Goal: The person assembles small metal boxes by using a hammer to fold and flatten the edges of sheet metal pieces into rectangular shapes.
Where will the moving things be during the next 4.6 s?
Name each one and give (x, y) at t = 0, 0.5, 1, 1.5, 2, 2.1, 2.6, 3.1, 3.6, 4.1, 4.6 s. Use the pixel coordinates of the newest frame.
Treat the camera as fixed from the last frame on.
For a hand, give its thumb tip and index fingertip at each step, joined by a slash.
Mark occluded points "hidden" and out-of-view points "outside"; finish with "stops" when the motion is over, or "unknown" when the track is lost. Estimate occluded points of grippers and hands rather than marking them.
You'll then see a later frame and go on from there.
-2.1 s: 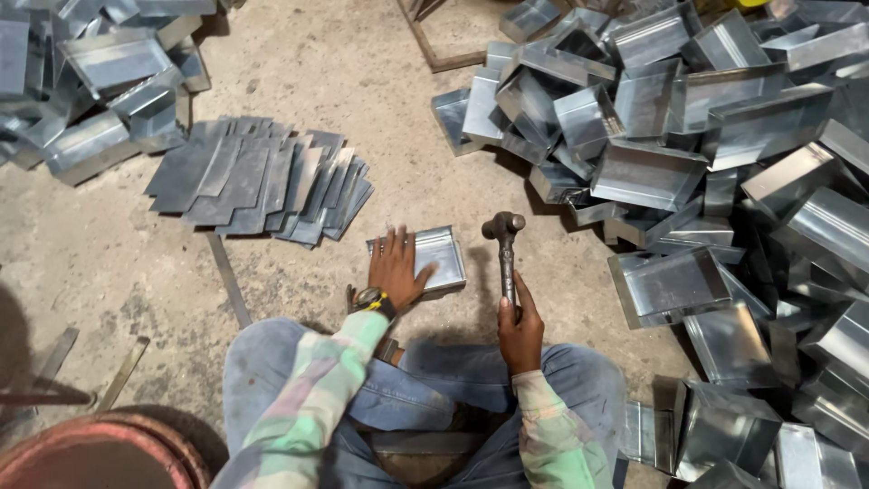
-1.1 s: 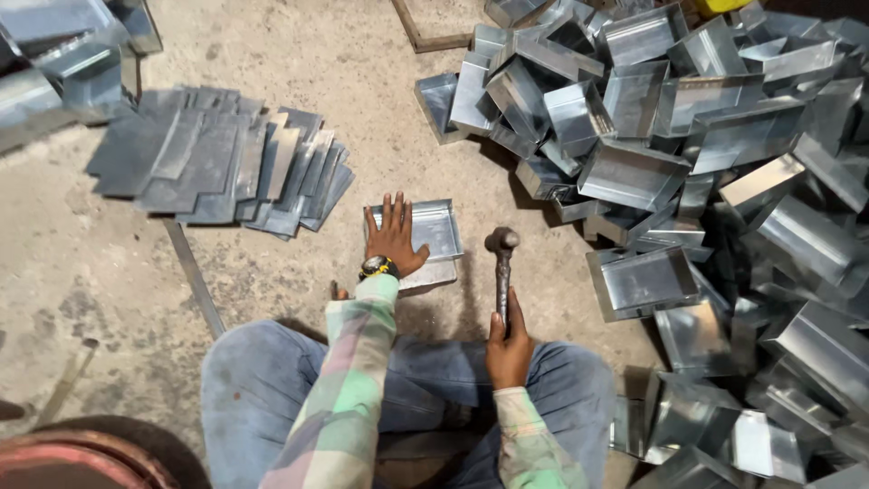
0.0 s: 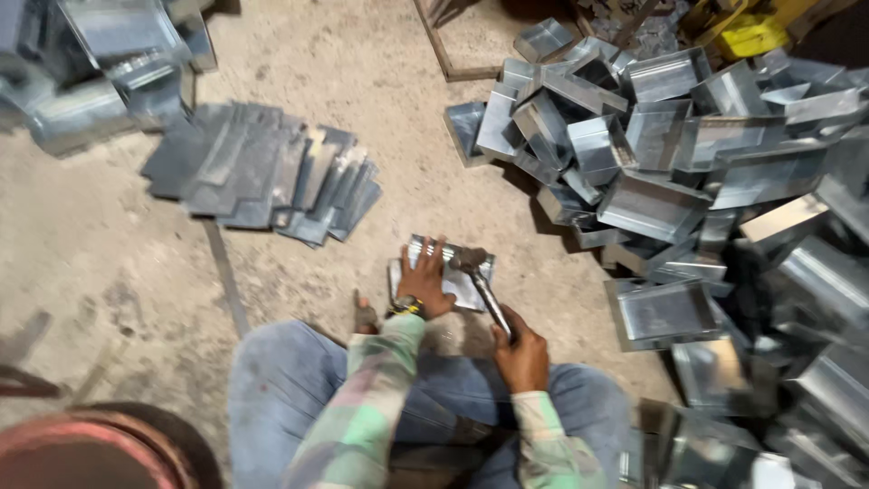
ball-peen hammer: (486, 291) (540, 280) (567, 303) (529, 282) (478, 299) (480, 303) (558, 280) (556, 267) (499, 278) (494, 276) (576, 303)
shallow sheet metal box: (448, 274) (451, 273) (432, 248) (432, 251) (428, 279) (424, 287) (427, 271) (425, 266) (424, 267) (425, 261) (450, 270)
left hand: (452, 300)/(443, 253) (425, 267)/(424, 254) (444, 265)/(431, 221) (448, 268)/(433, 236) (438, 301)/(423, 262) (432, 277)/(429, 247) (430, 267)/(432, 251) (434, 270)/(430, 251) (433, 272)/(429, 250) (430, 266)/(427, 243) (408, 285)/(398, 257)
right hand: (495, 326)/(504, 303) (534, 317)/(544, 303) (539, 345)/(560, 318) (523, 330)/(535, 305) (484, 332)/(497, 316) (489, 339)/(501, 321) (545, 320)/(538, 306) (528, 295)/(522, 294) (501, 318)/(495, 311) (502, 317)/(498, 310) (548, 349)/(542, 322)

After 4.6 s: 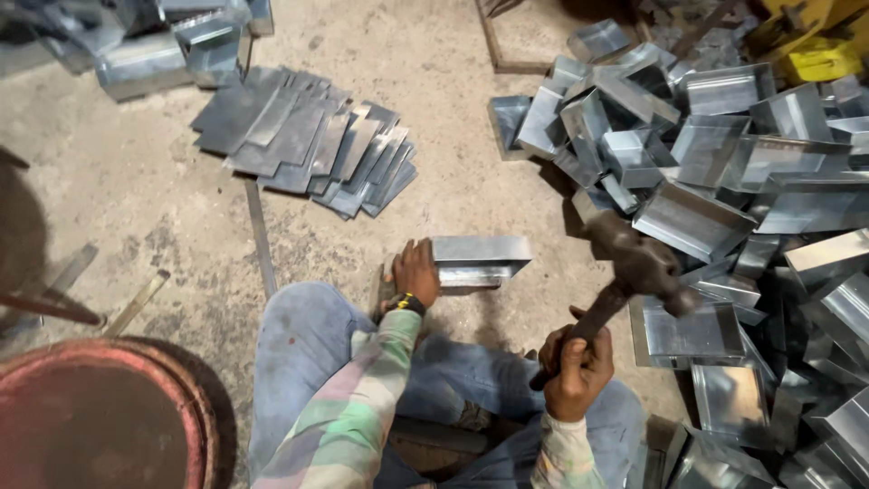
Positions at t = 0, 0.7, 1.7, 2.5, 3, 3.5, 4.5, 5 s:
ball-peen hammer: (611, 296) (490, 261) (478, 271) (553, 276) (644, 290) (530, 273) (511, 282) (520, 275)
shallow sheet metal box: (478, 255) (490, 246) (484, 245) (437, 249) (446, 257) (442, 254) (443, 253) (443, 245)
left hand: (434, 266)/(427, 237) (444, 261)/(432, 232) (441, 264)/(428, 234) (479, 261)/(471, 229) (467, 268)/(454, 244) (459, 258)/(452, 243) (458, 257)/(453, 242) (460, 254)/(455, 236)
right hand: (577, 338)/(572, 313) (491, 308)/(493, 298) (486, 317)/(495, 286) (544, 316)/(559, 293) (603, 331)/(609, 311) (540, 304)/(544, 301) (522, 320)/(528, 306) (522, 318)/(530, 308)

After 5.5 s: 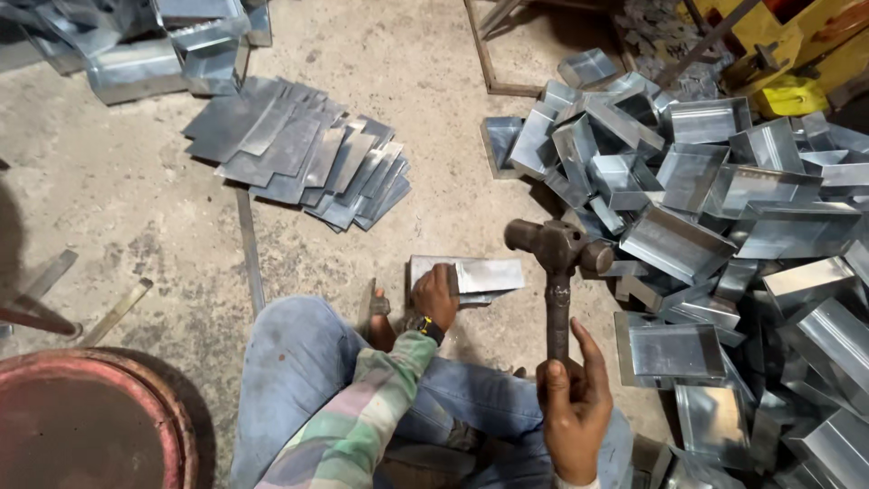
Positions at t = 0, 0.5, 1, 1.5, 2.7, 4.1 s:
ball-peen hammer: (558, 295) (504, 303) (536, 317) (516, 307) (501, 269) (472, 296)
shallow sheet metal box: (485, 277) (470, 279) (465, 282) (449, 282) (489, 277) (483, 277)
left hand: (452, 282)/(447, 270) (449, 284)/(444, 268) (459, 290)/(462, 270) (462, 280)/(463, 266) (441, 296)/(431, 271) (431, 291)/(424, 269)
right hand: (553, 361)/(574, 327) (514, 366)/(526, 332) (536, 364)/(549, 339) (519, 349)/(526, 328) (499, 310)/(506, 296) (485, 340)/(495, 309)

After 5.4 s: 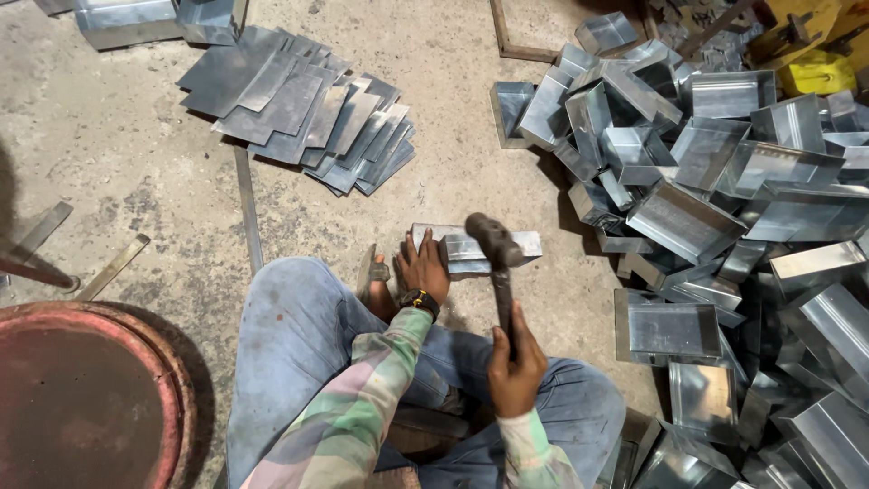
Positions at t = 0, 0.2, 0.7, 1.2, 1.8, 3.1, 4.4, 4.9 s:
ball-peen hammer: (501, 281) (485, 278) (500, 268) (455, 264) (505, 261) (534, 283) (547, 259) (488, 277)
shallow sheet metal box: (493, 250) (495, 249) (484, 249) (457, 266) (483, 245) (484, 245) (486, 249) (497, 247)
left hand: (439, 257)/(433, 237) (439, 257)/(432, 236) (433, 261)/(426, 250) (413, 269)/(409, 275) (441, 255)/(430, 239) (439, 257)/(428, 234) (438, 260)/(428, 239) (440, 258)/(433, 233)
right hand: (501, 329)/(517, 301) (494, 326)/(504, 298) (500, 319)/(516, 293) (457, 309)/(469, 280) (497, 311)/(516, 283) (521, 338)/(545, 309) (525, 323)/(554, 289) (484, 322)/(499, 294)

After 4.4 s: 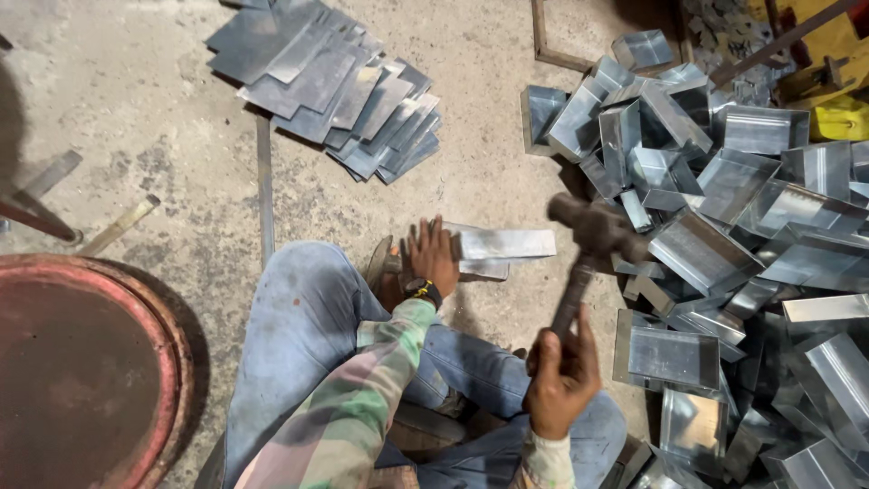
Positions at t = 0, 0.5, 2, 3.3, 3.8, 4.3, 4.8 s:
ball-peen hammer: (581, 272) (511, 279) (573, 299) (506, 307) (496, 293) (495, 299) (459, 300)
shallow sheet metal box: (505, 247) (515, 247) (488, 240) (437, 232) stops
left hand: (454, 251)/(448, 228) (455, 248)/(452, 222) (479, 196)/(467, 178) (443, 219)/(430, 198) (446, 217)/(429, 198) (440, 210)/(427, 191) (439, 209)/(427, 191)
right hand: (548, 333)/(584, 304) (500, 323)/(520, 298) (545, 337)/(566, 322) (502, 329)/(509, 303) (479, 323)/(500, 300) (474, 331)/(490, 311) (450, 329)/(464, 307)

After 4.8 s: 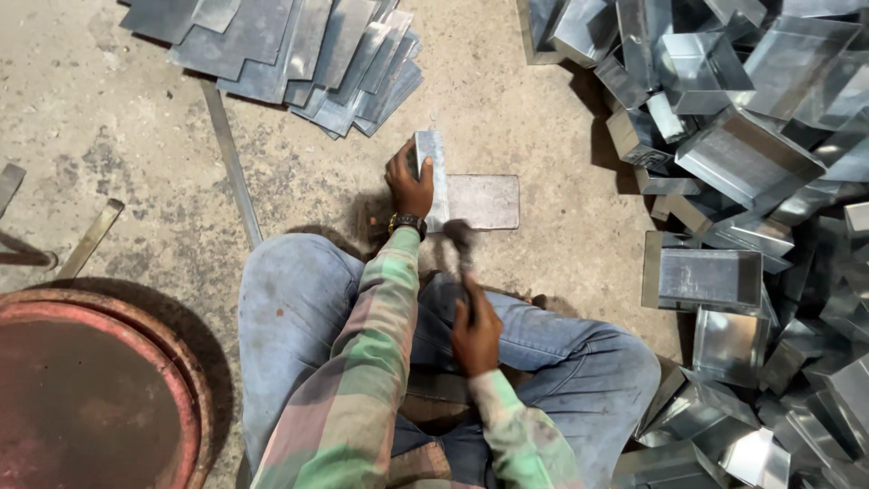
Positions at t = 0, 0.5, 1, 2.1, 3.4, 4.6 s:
ball-peen hammer: (466, 266) (468, 269) (463, 260) (515, 263) (504, 271) hidden
shallow sheet metal box: (430, 179) (427, 181) (427, 175) (410, 179) outside hidden
left hand: (430, 160)/(412, 142) (424, 160)/(408, 144) (425, 157)/(411, 142) (431, 174)/(397, 162) outside (619, 190)/(634, 159)
right hand: (462, 299)/(473, 273) (466, 296)/(478, 272) (457, 293)/(468, 270) (505, 277)/(523, 261) (496, 278)/(508, 260) (466, 276)/(481, 258)

